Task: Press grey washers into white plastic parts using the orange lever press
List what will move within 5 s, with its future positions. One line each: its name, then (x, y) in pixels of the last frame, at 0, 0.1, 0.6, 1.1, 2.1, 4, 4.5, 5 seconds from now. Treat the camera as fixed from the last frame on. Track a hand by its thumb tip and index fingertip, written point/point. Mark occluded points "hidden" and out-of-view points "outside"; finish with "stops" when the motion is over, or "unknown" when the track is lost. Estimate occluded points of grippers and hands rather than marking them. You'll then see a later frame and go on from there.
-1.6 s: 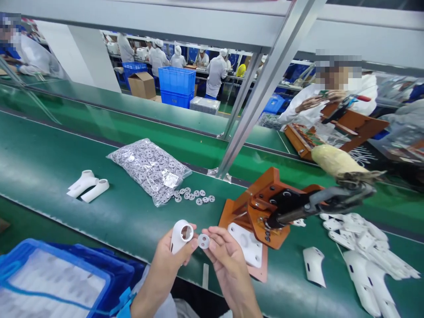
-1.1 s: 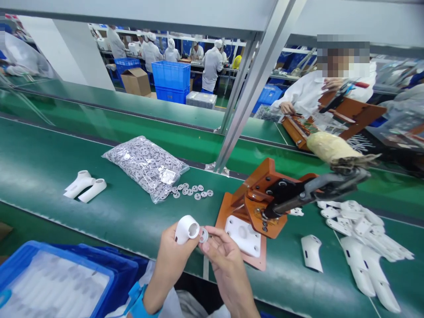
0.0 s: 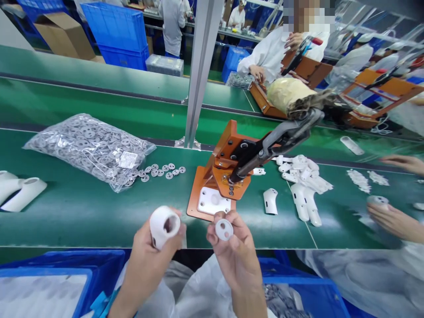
orange press's lever with padded handle: (293, 95) (293, 95) (293, 95) (293, 95) (293, 95) (334, 79) (295, 204) (383, 115)
white plastic housing: (164, 227) (180, 267) (206, 307) (193, 277) (188, 227) (221, 209) stops
grey washer: (224, 230) (218, 235) (219, 252) (230, 252) (215, 199) hidden hidden hidden
left hand: (181, 226)/(177, 218) (193, 248)/(192, 234) (209, 277)/(226, 267) (197, 264)/(195, 239) (191, 223)/(193, 220) (228, 219)/(218, 192) unknown
right hand: (232, 235)/(227, 223) (227, 242)/(220, 228) (227, 268)/(224, 246) (239, 259)/(226, 234) (219, 198)/(215, 195) (354, 3)/(353, 13) unknown

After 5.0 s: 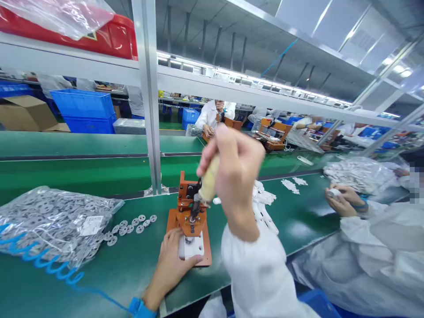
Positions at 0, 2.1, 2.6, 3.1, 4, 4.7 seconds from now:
orange press's lever with padded handle: (211, 178) (202, 161) stops
white plastic housing: (191, 247) (233, 233) stops
white plastic housing: hidden outside outside (62, 301) (107, 266) (119, 307)
grey washer: hidden hidden hidden hidden (137, 258) (153, 270)
left hand: (195, 253)/(189, 233) outside outside/(55, 316) (100, 283)/(102, 286) (131, 255)/(134, 255) (143, 288)/(140, 267)
right hand: (211, 129)/(202, 165) (151, 256)/(147, 252) (143, 223)/(139, 222) (153, 233)/(149, 228) (136, 259)/(136, 262) (159, 265)/(155, 263)

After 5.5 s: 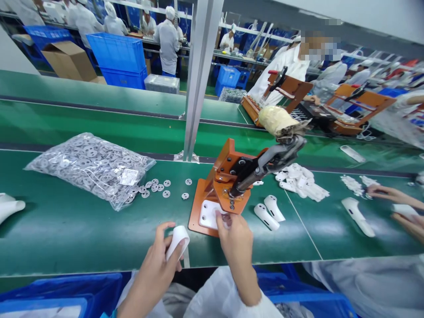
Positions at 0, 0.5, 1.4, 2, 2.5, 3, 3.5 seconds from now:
orange press's lever with padded handle: (279, 122) (279, 122) (279, 122) (279, 122) (276, 120) (335, 252) hidden
white plastic housing: (178, 244) (180, 246) (222, 224) (220, 222) stops
grey washer: (223, 218) (217, 213) hidden hidden hidden hidden hidden
left hand: (182, 235)/(175, 228) (193, 258)/(176, 218) (234, 241)/(221, 210) (234, 240)/(222, 206) (227, 232)/(217, 207) unknown
right hand: (219, 211)/(221, 215) (218, 211)/(217, 213) (229, 215)/(223, 210) (227, 213)/(223, 215) (285, 77)/(264, 100) unknown

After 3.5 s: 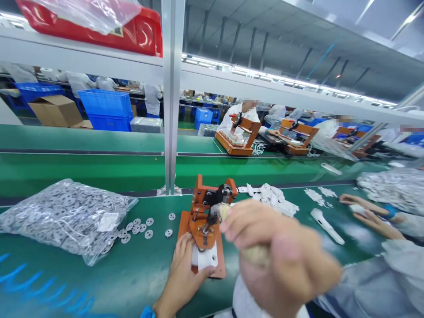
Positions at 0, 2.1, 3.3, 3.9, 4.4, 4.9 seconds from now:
orange press's lever with padded handle: (246, 237) (226, 165) stops
white plastic housing: (206, 257) (248, 256) stops
white plastic housing: hidden outside (154, 302) (166, 299) (165, 302) (168, 281)
grey washer: (168, 233) (168, 233) (177, 306) (213, 257) (210, 286) (214, 266)
left hand: (210, 261)/(202, 238) outside (178, 296)/(177, 295) (171, 277)/(176, 286) (179, 279)/(173, 282) (178, 267)/(170, 259)
right hand: (275, 218)/(239, 245) (181, 269)/(177, 264) (178, 314)/(171, 293) (205, 256)/(206, 252) (212, 280)/(203, 278) (207, 266)/(207, 264)

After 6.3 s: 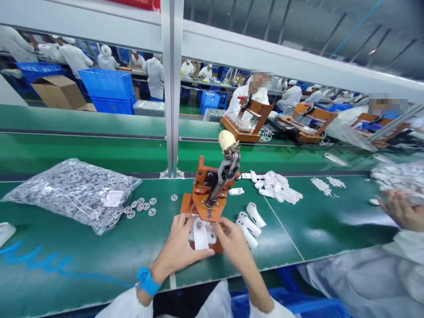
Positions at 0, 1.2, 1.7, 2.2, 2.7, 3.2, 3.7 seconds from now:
orange press's lever with padded handle: (228, 142) (230, 202) (221, 220) (224, 171) (226, 145) stops
white plastic housing: (201, 236) (203, 236) (204, 235) (204, 234) (204, 233) (203, 233) (193, 260)
left hand: (212, 251)/(205, 219) (212, 250)/(206, 218) (211, 247)/(205, 220) (212, 249)/(206, 219) (205, 239)/(205, 220) (201, 232)/(203, 214) (184, 265)/(187, 240)
right hand: (212, 221)/(208, 226) (226, 165)/(204, 174) (225, 234)/(214, 246) unknown

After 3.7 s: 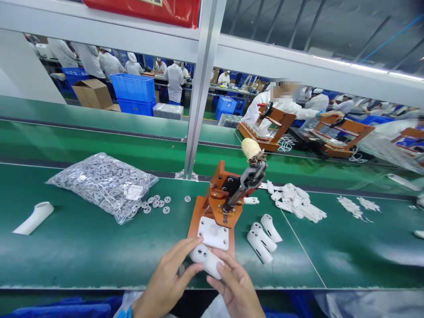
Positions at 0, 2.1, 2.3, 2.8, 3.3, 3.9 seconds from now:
white plastic housing: (207, 261) (259, 241) (259, 241) (259, 241) hidden hidden
white plastic housing: (34, 218) (68, 239) (127, 254) (171, 252) (170, 244) (184, 262)
grey washer: (187, 199) (172, 220) (191, 242) (198, 262) (216, 250) (218, 233)
left hand: (198, 264)/(202, 240) (91, 225)/(77, 221) (150, 245)/(140, 241) (196, 247)/(186, 251) (181, 242)/(170, 253) (186, 254)/(179, 238)
right hand: (218, 260)/(212, 250) (174, 218)/(171, 212) (197, 235)/(187, 232) (204, 257)/(196, 256) (220, 246)/(213, 244) (214, 226)/(214, 225)

